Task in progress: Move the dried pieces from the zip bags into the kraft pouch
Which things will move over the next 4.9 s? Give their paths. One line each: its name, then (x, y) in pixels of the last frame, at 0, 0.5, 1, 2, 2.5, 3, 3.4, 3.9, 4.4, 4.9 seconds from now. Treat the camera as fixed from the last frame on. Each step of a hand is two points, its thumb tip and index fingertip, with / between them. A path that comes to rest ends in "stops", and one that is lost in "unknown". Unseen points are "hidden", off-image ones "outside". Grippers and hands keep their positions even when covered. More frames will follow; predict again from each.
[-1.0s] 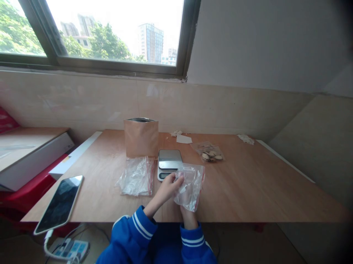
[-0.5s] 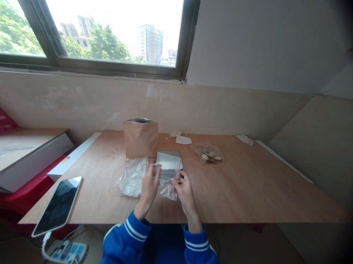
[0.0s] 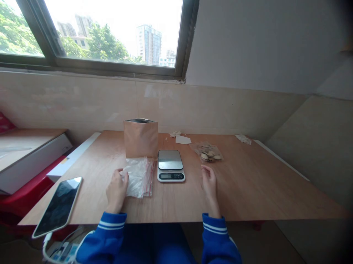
clear zip bag of dried pieces: (209, 153) (209, 153) (208, 154) (209, 155) (207, 156) (181, 176) (163, 166) (157, 167) (159, 170) (174, 175)
left hand: (126, 173)/(122, 171) (143, 177)/(142, 167) (143, 177)/(142, 168) (143, 177)/(142, 169) (140, 174)/(140, 169) (174, 172)/(172, 175) (166, 169)/(167, 172) (164, 168)/(166, 174) (168, 170)/(168, 179) (160, 172)/(156, 182)
right hand: (203, 169)/(202, 167) (201, 158)/(204, 152) (204, 161)/(208, 156) (205, 160)/(211, 155) (203, 158)/(212, 154) (193, 162)/(189, 165) (168, 170)/(166, 169) (168, 174)/(162, 173) (169, 174)/(166, 178) (192, 169)/(186, 171)

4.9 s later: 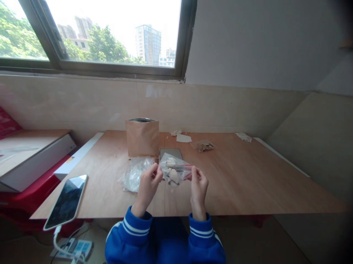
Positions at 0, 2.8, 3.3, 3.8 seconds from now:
clear zip bag of dried pieces: (174, 169) (175, 175) (180, 179) hidden
handful of pale dried pieces: hidden hidden (182, 164) (153, 120)
right hand: (192, 165)/(186, 167) (180, 169)/(173, 167) (181, 170)/(176, 169) unknown

